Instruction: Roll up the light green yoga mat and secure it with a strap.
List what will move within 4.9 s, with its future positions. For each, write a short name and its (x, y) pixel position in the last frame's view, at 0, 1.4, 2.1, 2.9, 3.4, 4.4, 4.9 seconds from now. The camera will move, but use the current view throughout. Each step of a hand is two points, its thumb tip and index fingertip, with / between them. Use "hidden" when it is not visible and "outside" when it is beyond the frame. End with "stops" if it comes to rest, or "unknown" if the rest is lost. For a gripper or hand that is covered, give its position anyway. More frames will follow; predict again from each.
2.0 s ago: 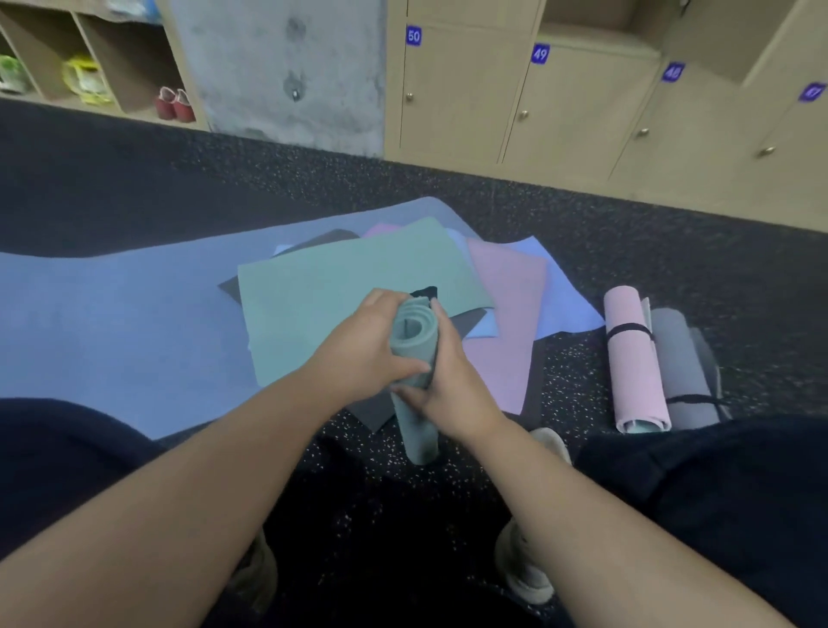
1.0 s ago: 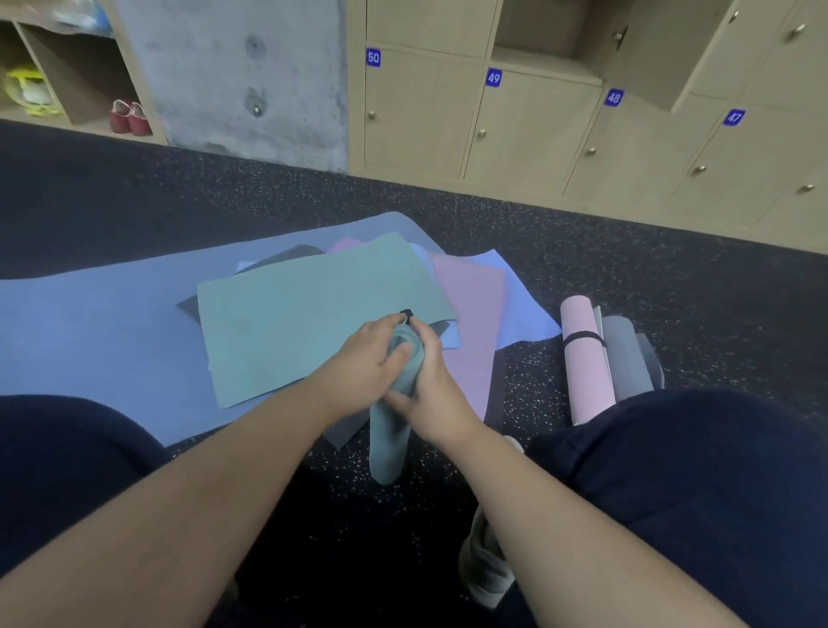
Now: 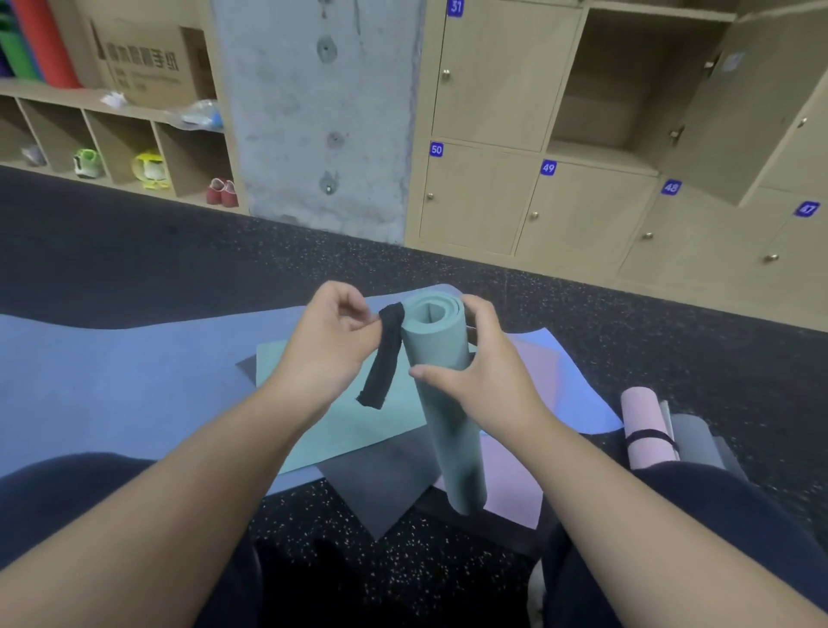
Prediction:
light green yoga mat: (449, 408) (432, 388) (454, 412) (465, 325) (652, 292) (757, 436) outside
black elastic strap: (384, 355) (384, 346) (408, 385) (401, 287) (564, 250) (719, 382) (791, 443)
left hand: (391, 319)/(366, 309) (359, 367)/(396, 298) (386, 438)/(393, 377) (394, 320)/(387, 321) (567, 287)/(568, 260) (724, 457)/(787, 399) (824, 468)/outside
right hand: (408, 368)/(442, 308) (418, 421)/(436, 361) (395, 428)/(419, 364) (462, 371)/(499, 322) (625, 334)/(680, 293) outside outside

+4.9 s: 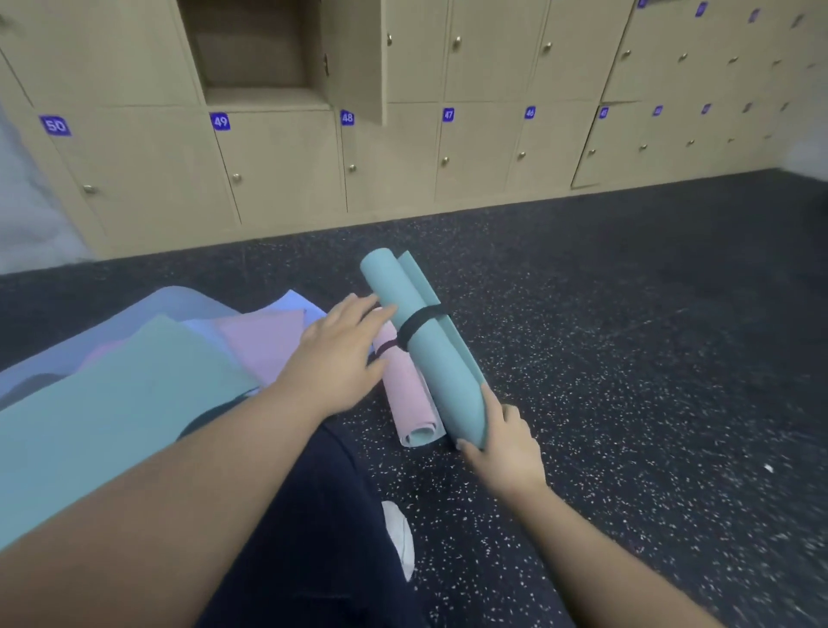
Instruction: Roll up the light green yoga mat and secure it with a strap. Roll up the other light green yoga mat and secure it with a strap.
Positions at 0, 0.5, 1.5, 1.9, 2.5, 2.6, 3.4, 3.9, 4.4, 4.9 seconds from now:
light green yoga mat: (431, 343) (477, 365) (486, 370) (483, 374) (484, 368) (483, 366) (465, 352) stops
black elastic strap: (419, 320) (472, 343) (474, 343) (475, 345) (471, 339) stops
left hand: (389, 346)/(391, 297) (406, 334)/(413, 300) (427, 356)/(430, 325) (415, 358)/(416, 327) (417, 362)/(418, 329) (415, 362)/(414, 328) (273, 314)/(251, 278) outside outside outside
right hand: (459, 433)/(486, 379) (486, 425)/(516, 391) (488, 397)/(508, 380) (495, 402)/(498, 389) (516, 434)/(505, 404) (515, 434)/(503, 403) (367, 337)/(379, 315) (140, 334)/(166, 292) (66, 471)/(84, 405) (59, 528)/(73, 462)

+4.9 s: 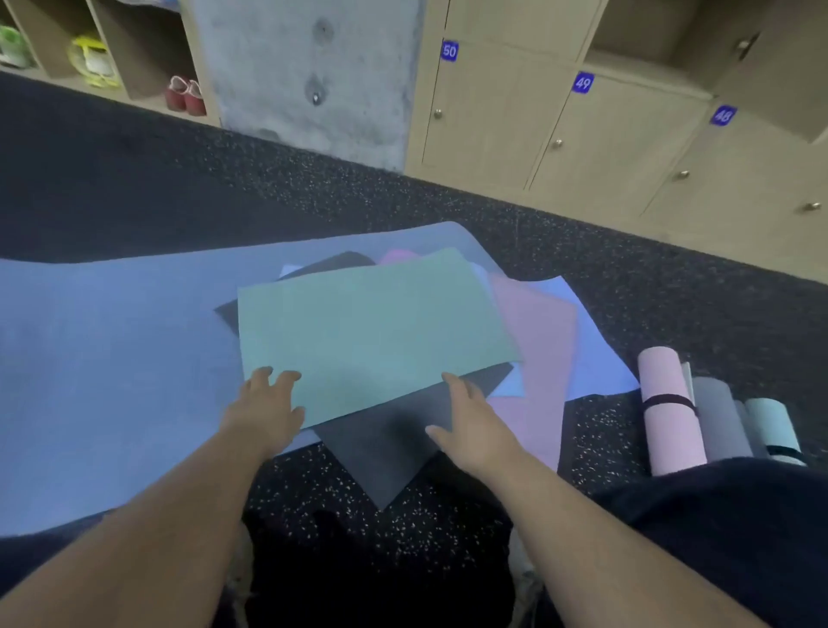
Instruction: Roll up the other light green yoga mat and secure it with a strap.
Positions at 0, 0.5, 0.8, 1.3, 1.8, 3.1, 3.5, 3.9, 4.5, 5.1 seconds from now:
light green yoga mat: (369, 334) (369, 334) (369, 334) (376, 338) (402, 320) (380, 293) (371, 249) (377, 308) (406, 336) (401, 328)
left hand: (301, 403)/(294, 371) (311, 464)/(306, 434) (318, 464)/(307, 434) (300, 439)/(294, 407) (343, 440)/(351, 391) (294, 293)/(366, 198) outside (349, 247)/(413, 160) (407, 316)/(412, 276) (391, 417)/(393, 381)
right hand: (428, 422)/(444, 368) (433, 452)/(444, 412) (424, 452)/(434, 415) (426, 451)/(435, 415) (413, 416)/(415, 374) (483, 338)/(482, 316) (540, 180)/(535, 120) (473, 297)/(469, 249) (452, 314)/(471, 269) (426, 409)/(428, 376)

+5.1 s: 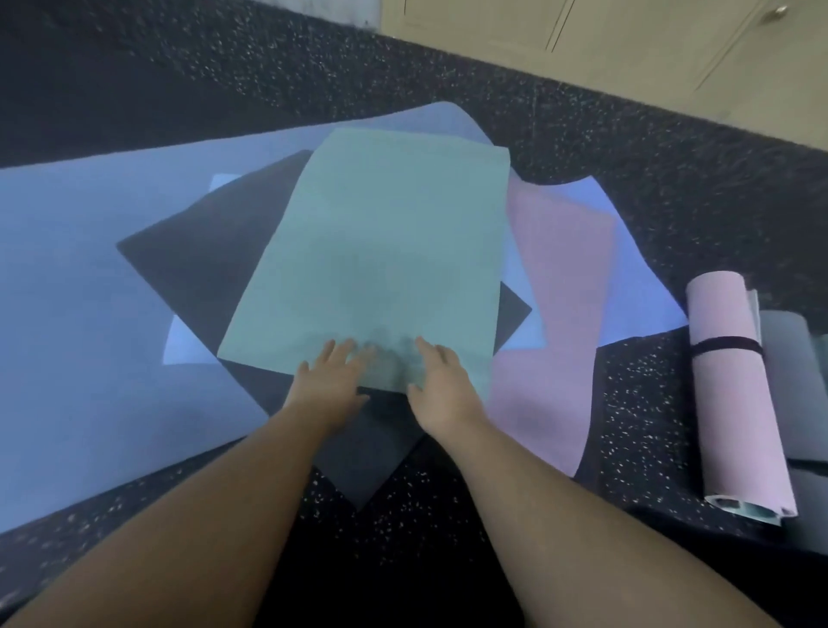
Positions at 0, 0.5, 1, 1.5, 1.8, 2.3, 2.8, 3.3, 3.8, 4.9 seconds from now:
light green yoga mat: (386, 253) (386, 257) (381, 266) (372, 295) (375, 292) (371, 293) (373, 305) (375, 305) (375, 303) (377, 287)
left hand: (367, 390)/(369, 339) (343, 378)/(356, 345) (352, 397)/(354, 397) (344, 479)/(350, 436) (339, 449)/(337, 432) (325, 438)/(305, 440) (334, 435)/(307, 448) (339, 426)/(312, 415) (342, 457)/(323, 433) (345, 393)/(338, 383)
right hand: (415, 382)/(416, 334) (394, 412)/(376, 390) (418, 397)/(418, 386) (421, 426)/(415, 422) (425, 443)/(419, 443) (410, 438)/(423, 437) (410, 441)/(434, 459) (418, 430)/(444, 431) (412, 451)/(431, 437) (399, 405)/(412, 396)

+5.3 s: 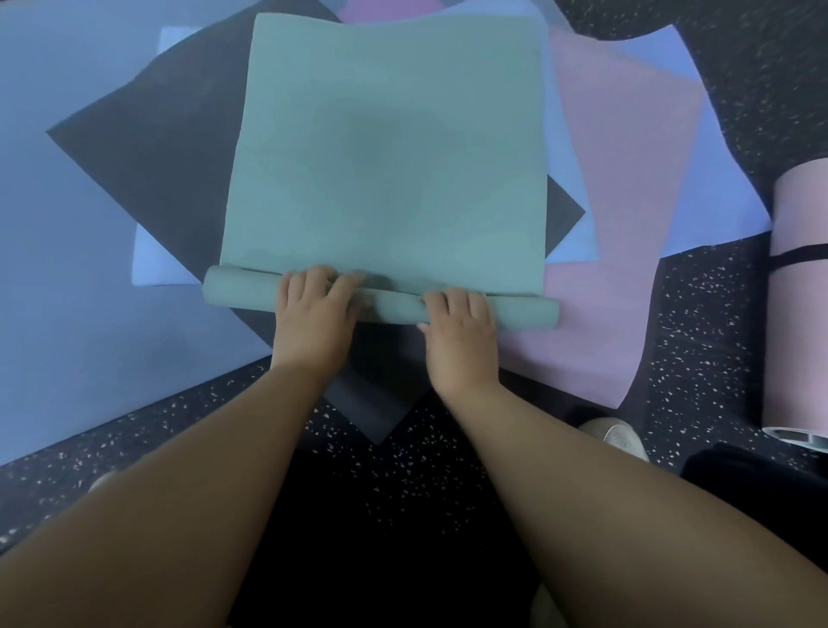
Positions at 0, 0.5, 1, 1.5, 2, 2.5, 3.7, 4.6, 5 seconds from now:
light green yoga mat: (388, 175) (381, 204) (371, 262) (371, 258) (370, 254) (370, 243) (372, 221) (351, 323) (352, 308)
left hand: (365, 300)/(353, 284) (359, 323)/(345, 315) (363, 374)/(325, 373) (375, 372)/(329, 375) (376, 369)/(324, 340) (361, 315)/(330, 309) (389, 320)/(363, 281) (395, 417)/(349, 399) (390, 404)/(379, 352)
right hand: (425, 333)/(434, 312) (421, 327)/(436, 324) (405, 371)/(417, 362) (417, 385)/(421, 386) (413, 434)/(422, 378) (398, 409)/(425, 352) (406, 326)/(421, 296) (407, 415)/(414, 397) (402, 351)/(414, 316)

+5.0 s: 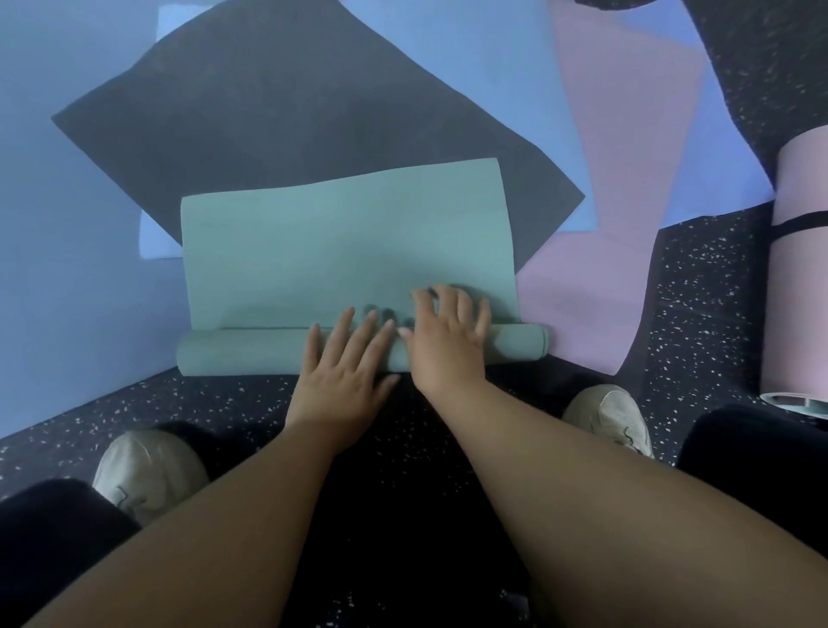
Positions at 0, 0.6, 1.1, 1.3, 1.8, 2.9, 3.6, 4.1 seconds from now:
light green yoga mat: (353, 278) (352, 254) (354, 244) (356, 251) (370, 311) (373, 296) (397, 313) (485, 392)
left hand: (392, 370)/(380, 322) (388, 258)/(370, 206) (354, 298)/(362, 240) (345, 308)/(357, 251) (396, 340)/(388, 302) (428, 325)/(418, 236) (452, 315)/(424, 226) (488, 403)/(466, 279)
right hand: (403, 320)/(415, 286) (411, 370)/(418, 290) (416, 293)/(412, 239) (414, 318)/(419, 266) (417, 343)/(438, 323) (462, 325)/(474, 298) (477, 297)/(505, 223) unknown

